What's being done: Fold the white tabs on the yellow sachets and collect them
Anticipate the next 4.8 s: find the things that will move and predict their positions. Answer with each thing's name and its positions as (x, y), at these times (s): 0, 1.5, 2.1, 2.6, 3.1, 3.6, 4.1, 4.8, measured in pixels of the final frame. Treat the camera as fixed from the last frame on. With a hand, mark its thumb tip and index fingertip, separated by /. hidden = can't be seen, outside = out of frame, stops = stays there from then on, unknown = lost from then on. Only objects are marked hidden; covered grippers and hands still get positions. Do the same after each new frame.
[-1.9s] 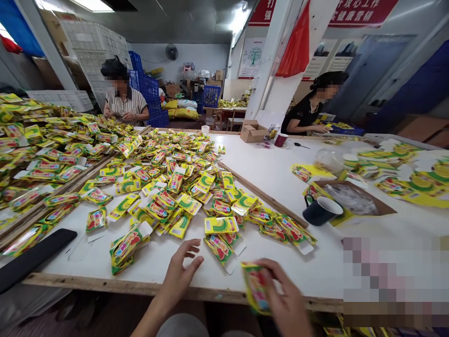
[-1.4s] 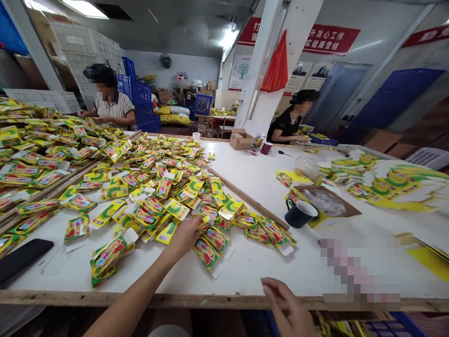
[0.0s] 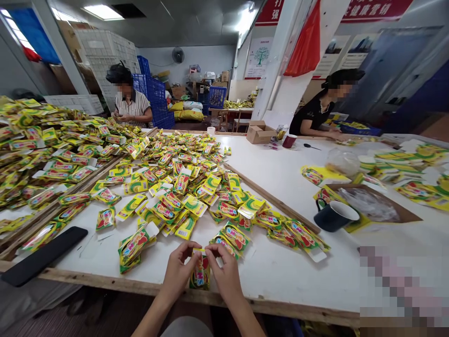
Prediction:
yellow sachet with white tab: (222, 244) (222, 269) (222, 270) (216, 271) (215, 271) (219, 275) hidden hidden
yellow sachet with white tab: (236, 237) (236, 237) (236, 237) (236, 237) (236, 237) (236, 237) (245, 241) (242, 252)
left hand: (201, 251)/(201, 248) (226, 282)/(221, 259) (217, 258)/(216, 247) (210, 255)/(210, 248) (213, 250)/(214, 250) (212, 259)/(214, 250) (232, 249)/(248, 237) (242, 260)/(239, 235)
right hand: (207, 249)/(205, 250) (300, 289)/(298, 286) (230, 259)/(230, 252) (223, 248)/(221, 249) (218, 249)/(217, 251) (227, 258)/(223, 260) (303, 303)/(297, 298) (251, 272)/(248, 267)

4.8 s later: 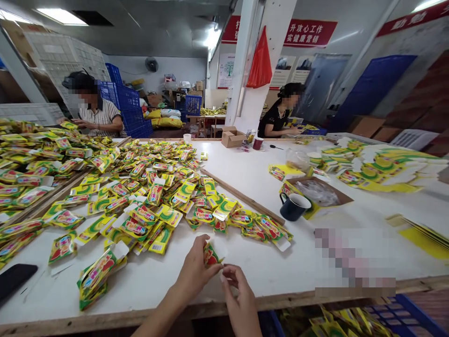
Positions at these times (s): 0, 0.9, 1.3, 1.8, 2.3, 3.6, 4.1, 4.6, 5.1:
yellow sachet with white tab: (212, 256) (194, 285) (194, 281) (234, 285) hidden hidden hidden hidden hidden
yellow sachet with white tab: (145, 214) (145, 214) (145, 214) (145, 214) (138, 219) (190, 283) (190, 281) (247, 289) hidden
yellow sachet with white tab: (170, 216) (170, 216) (170, 216) (170, 216) (170, 216) (170, 216) (170, 216) (170, 216) (166, 227)
left hand: (216, 263)/(212, 239) (193, 263)/(197, 260) (194, 256)/(196, 256) (171, 247)/(170, 237) (144, 218)/(143, 220) (190, 264)/(194, 263) (188, 263)/(191, 262) (184, 252)/(185, 239) (168, 225)/(174, 222)
right hand: (222, 274)/(221, 269) (200, 261)/(197, 261) (198, 254)/(198, 259) (240, 271)/(239, 269) (265, 279)/(265, 274) (196, 263)/(193, 263) (196, 260)/(194, 263) (251, 277)/(249, 270) (248, 283)/(246, 276)

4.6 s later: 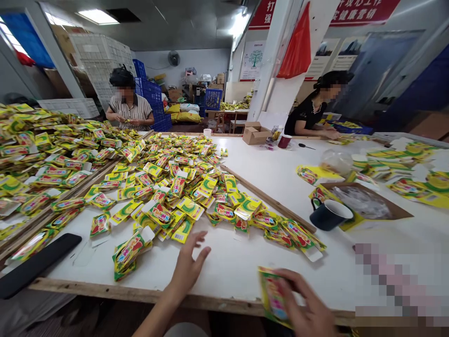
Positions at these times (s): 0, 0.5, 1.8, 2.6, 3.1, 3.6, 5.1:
yellow sachet with white tab: (191, 208) (189, 220) (211, 276) (210, 276) (260, 290) hidden hidden
yellow sachet with white tab: (161, 214) (161, 214) (161, 214) (161, 214) (161, 214) (164, 224) (207, 275)
left hand: (206, 247)/(208, 234) (192, 218)/(197, 216) (206, 262)/(208, 253) (208, 255)/(210, 256) (188, 245)/(188, 234) (170, 227)/(171, 227) (208, 256)/(208, 256)
right hand: (280, 284)/(277, 276) (278, 290)/(273, 282) (218, 261)/(213, 260) (214, 254)/(214, 259) (267, 279)/(264, 277) (261, 281)/(258, 274) (213, 257)/(210, 257)

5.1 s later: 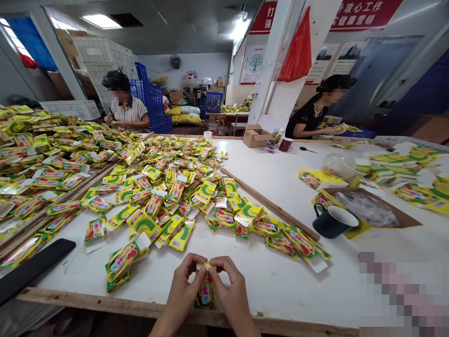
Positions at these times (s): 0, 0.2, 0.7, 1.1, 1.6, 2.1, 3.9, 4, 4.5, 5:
yellow sachet with white tab: (182, 235) (182, 235) (182, 235) (182, 235) (182, 235) (182, 235) (182, 235) (182, 235) (209, 270) (214, 286)
yellow sachet with white tab: (169, 230) (169, 230) (169, 230) (169, 230) (169, 230) (169, 230) (169, 230) (174, 227) (200, 247) (194, 253)
left hand: (206, 265)/(207, 264) (206, 260)/(205, 261) (205, 263)/(206, 266) (206, 260)/(206, 262) (204, 257)/(208, 262) (202, 258)/(206, 262) (166, 244)/(175, 224) (166, 240)/(174, 221) (204, 269)/(210, 250) (213, 275)/(212, 267)
right hand: (211, 265)/(208, 266) (210, 261)/(209, 263) (211, 264)/(208, 268) (209, 265)/(208, 263) (210, 269)/(202, 264) (208, 270)/(200, 268) (323, 307)/(318, 293) (273, 287)/(267, 280) (219, 282)/(218, 262) (225, 275)/(223, 259)

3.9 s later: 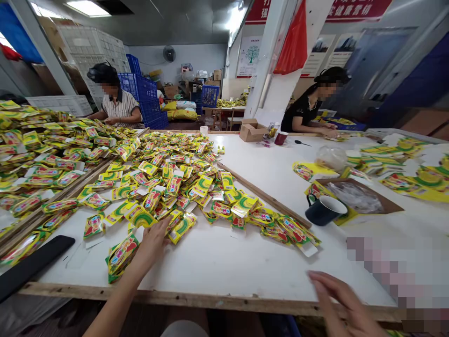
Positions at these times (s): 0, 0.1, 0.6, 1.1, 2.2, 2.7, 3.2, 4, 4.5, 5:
yellow sachet with white tab: (182, 227) (182, 227) (208, 258) (213, 272) (216, 273) (229, 277) hidden hidden hidden hidden
yellow sachet with white tab: (172, 220) (173, 219) (199, 236) (193, 243) (193, 243) (193, 243) (206, 257) (210, 270) stops
left hand: (166, 236)/(174, 216) (165, 232)/(173, 214) (203, 256)/(209, 239) (211, 262)/(211, 255) (214, 252)/(215, 252) (209, 256)/(213, 247) (201, 244)/(200, 241) (209, 254)/(205, 245) (210, 254)/(211, 254) (209, 246)/(210, 249)
right hand: (313, 284)/(309, 273) (267, 270)/(262, 264) (217, 268)/(216, 250) (223, 261)/(221, 247) (219, 250)/(219, 255) (242, 270)/(237, 267) (276, 284)/(277, 276) (216, 247)/(216, 256) (213, 253)/(210, 253) (212, 245)/(212, 252)

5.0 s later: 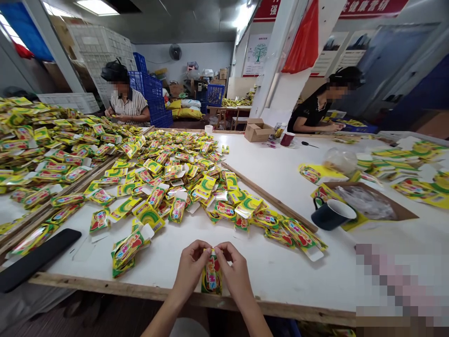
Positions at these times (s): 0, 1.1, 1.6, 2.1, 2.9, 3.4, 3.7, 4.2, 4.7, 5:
yellow sachet with white tab: (212, 272) (213, 269) (285, 285) hidden hidden hidden hidden hidden hidden hidden
yellow sachet with white tab: (177, 208) (177, 208) (177, 208) (189, 222) (216, 274) stops
left hand: (213, 247)/(213, 249) (215, 264)/(214, 244) (203, 232)/(198, 216) (192, 225)/(186, 210) (213, 260)/(213, 251) (212, 257)/(216, 255) (212, 252)/(213, 250) (210, 258)/(214, 255) (210, 259)/(205, 248) (210, 257)/(206, 251)
right hand: (216, 245)/(216, 253) (214, 275)/(215, 251) (265, 279)/(271, 261) unknown

